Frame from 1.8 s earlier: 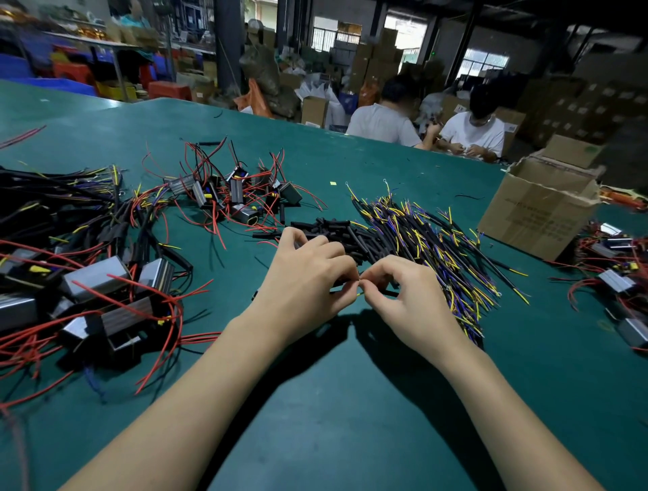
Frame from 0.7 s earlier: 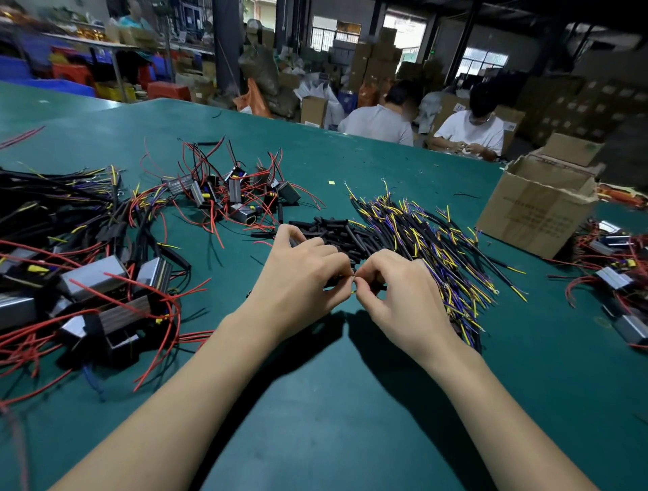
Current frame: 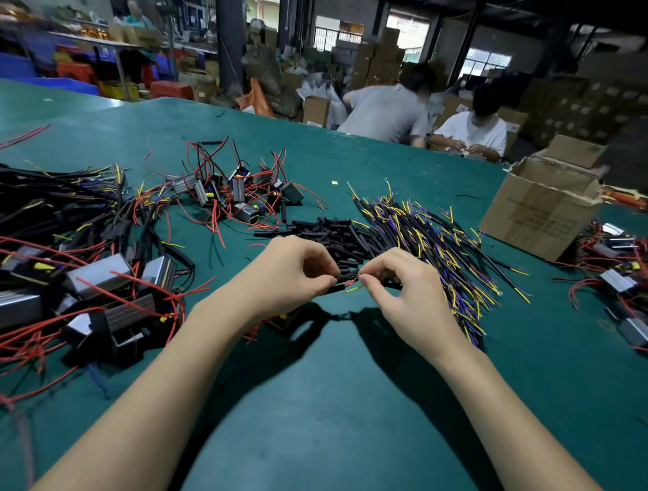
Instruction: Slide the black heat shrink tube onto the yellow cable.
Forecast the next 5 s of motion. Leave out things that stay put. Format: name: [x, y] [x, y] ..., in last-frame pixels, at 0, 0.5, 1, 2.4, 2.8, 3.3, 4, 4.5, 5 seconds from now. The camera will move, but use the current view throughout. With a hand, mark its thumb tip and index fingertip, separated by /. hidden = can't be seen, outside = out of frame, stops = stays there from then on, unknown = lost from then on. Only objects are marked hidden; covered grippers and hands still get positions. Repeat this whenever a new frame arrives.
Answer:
metal-cased component with red wires: [281, 320] [285, 327] hidden [285, 326] [279, 322] [268, 309] [251, 291] [269, 326] hidden
black cable with yellow and purple wires: [373, 280] [379, 281] [384, 285] [381, 284] [382, 283] [385, 284] [383, 282] [385, 280] [396, 279]
left hand: [331, 277]/[338, 278] [341, 277]/[351, 276] [342, 276]/[355, 275] [347, 277]/[351, 281] [346, 285]/[351, 277] [355, 284]/[358, 280] [357, 284]/[363, 277] [343, 276]/[342, 284] [357, 294]/[355, 271]
right hand: [362, 277]/[359, 279] [362, 280]/[357, 277] [359, 284]/[363, 284] [365, 292]/[363, 287] [367, 289]/[365, 285] [364, 291]/[362, 287] [361, 291]/[362, 287] [366, 290]/[366, 283] [372, 283]/[371, 280]

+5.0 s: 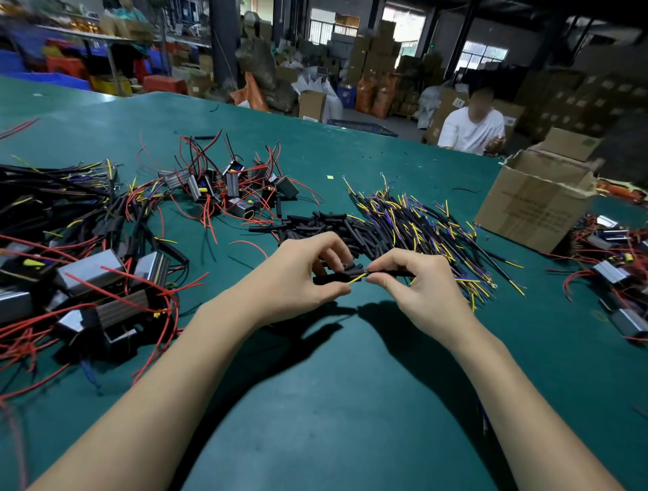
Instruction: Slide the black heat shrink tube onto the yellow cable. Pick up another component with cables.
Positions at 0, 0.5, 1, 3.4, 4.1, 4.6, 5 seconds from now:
black heat shrink tube: [336, 276] [347, 275] [354, 271] hidden hidden hidden hidden
metal-cased component with red wires: hidden hidden hidden hidden hidden [290, 214] [292, 247]
left hand: [351, 288]/[349, 265] [342, 279]/[341, 279] [344, 277]/[346, 266] [306, 233]/[299, 248] [249, 221]/[247, 223] [236, 217]/[242, 221] [244, 213]/[220, 192]
right hand: [366, 276]/[365, 273] [372, 274]/[367, 277] [361, 276]/[357, 268] [257, 176]/[249, 167] [186, 157]/[198, 160] [275, 179]/[272, 183] [265, 211]/[266, 214]

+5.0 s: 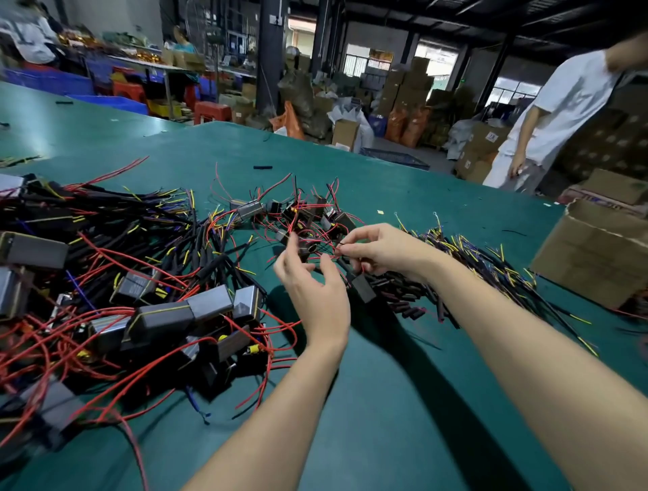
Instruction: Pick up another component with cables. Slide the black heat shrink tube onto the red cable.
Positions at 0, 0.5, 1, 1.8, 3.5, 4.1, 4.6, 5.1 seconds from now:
metal-cased component with red wires: [362, 288] [359, 285] [385, 264] [383, 358] [401, 345] [415, 353] [411, 354] [408, 356]
black heat shrink tube: hidden hidden hidden [309, 327] [309, 327] [309, 327] [337, 258] [371, 174]
left hand: [323, 253]/[300, 231] [321, 252]/[325, 251] [376, 243]/[373, 237] [406, 274]/[414, 288] [392, 259]/[395, 264] [393, 270]/[396, 281] unknown
right hand: [338, 250]/[340, 254] [345, 242]/[341, 242] [401, 212]/[398, 209] [423, 283]/[423, 283] [452, 272]/[447, 276] [456, 264]/[452, 261] [312, 307]/[299, 302] [372, 202]/[368, 196]

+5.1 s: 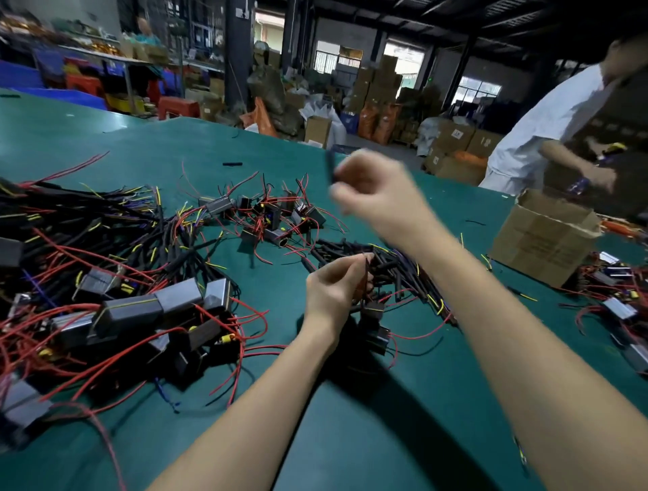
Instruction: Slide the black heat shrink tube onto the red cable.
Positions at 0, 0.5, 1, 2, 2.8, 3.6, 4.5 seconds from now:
metal-cased component with red wires: [374, 337] [365, 330] [372, 332] [371, 334] [363, 327] [370, 331] [369, 333]
black heat shrink tube: [331, 167] [424, 256] [434, 255] [424, 262] [399, 282] [409, 277] [392, 288]
left hand: [361, 260]/[372, 258] [364, 261]/[368, 257] [391, 273]/[395, 265] [392, 279]/[395, 273] [371, 296]/[376, 284] [377, 297]/[376, 290] [383, 286]/[390, 270]
right hand: [334, 193]/[330, 188] [409, 261]/[411, 263] [415, 255]/[416, 255] [406, 266]/[408, 267] [382, 285]/[381, 288] [392, 279]/[390, 281] [377, 296]/[377, 300]

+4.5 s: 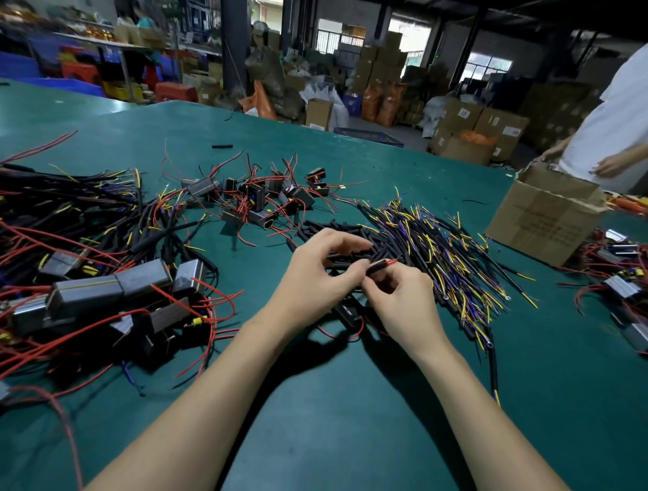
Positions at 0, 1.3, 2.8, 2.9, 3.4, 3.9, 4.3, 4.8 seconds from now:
black heat shrink tube: [373, 267] [354, 265] [343, 259] stops
black heat shrink tube: hidden hidden [401, 251] [402, 248] [411, 259] [421, 264] [420, 259] [405, 264]
left hand: [362, 265]/[370, 248] [376, 270]/[371, 268] [357, 270]/[366, 258] [357, 272]/[366, 259] [362, 274]/[369, 267] [360, 270]/[364, 272] [364, 269]/[367, 276] [366, 272]/[368, 277]
right hand: [359, 276]/[357, 280] [373, 252]/[370, 256] [395, 267]/[388, 264] [387, 256]/[390, 266] [380, 264]/[384, 266] [435, 242]/[405, 244] [414, 250]/[396, 256] [401, 253]/[385, 263]

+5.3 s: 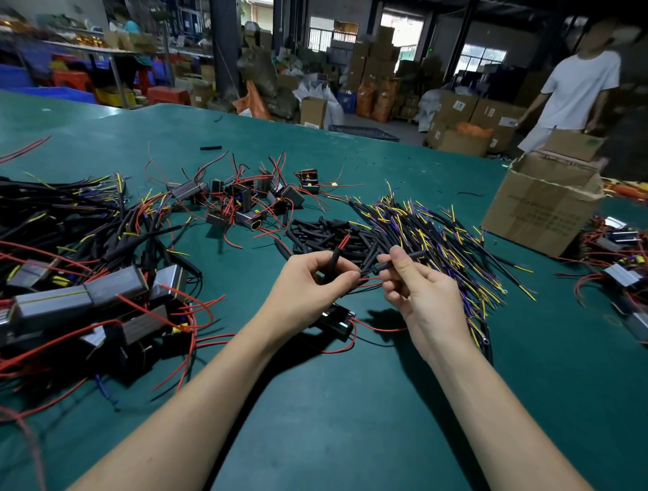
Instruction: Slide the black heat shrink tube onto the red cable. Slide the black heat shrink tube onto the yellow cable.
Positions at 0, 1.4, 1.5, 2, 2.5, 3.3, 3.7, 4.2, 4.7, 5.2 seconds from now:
metal-cased component with red wires: [337, 321] [351, 330] stops
black heat shrink tube: [332, 262] [328, 263] [323, 263] [321, 269] [335, 268] [351, 262] [355, 262] [355, 259] [350, 257] [326, 260]
black heat shrink tube: [398, 261] [351, 285] [348, 286] [367, 265] [375, 263] [375, 271] [365, 277] [352, 285] [361, 283] [361, 284]
black cable with yellow and purple wires: hidden hidden hidden hidden hidden hidden hidden [428, 260] [424, 253] [395, 277]
left hand: [356, 272]/[359, 276] [356, 263]/[359, 273] [353, 263]/[357, 270] [361, 271]/[362, 280] [370, 268]/[373, 261] [357, 255]/[360, 259] [360, 258]/[360, 265] [360, 258]/[360, 262] [358, 252]/[357, 264] [351, 247]/[357, 257]
right hand: [392, 247]/[377, 260] [338, 284]/[337, 295] [349, 280]/[351, 279] [374, 259]/[370, 260] [379, 257]/[373, 260] [386, 260]/[386, 269] [438, 232]/[427, 245] [426, 257]/[444, 256] [418, 249]/[419, 253] [411, 299]/[414, 305]

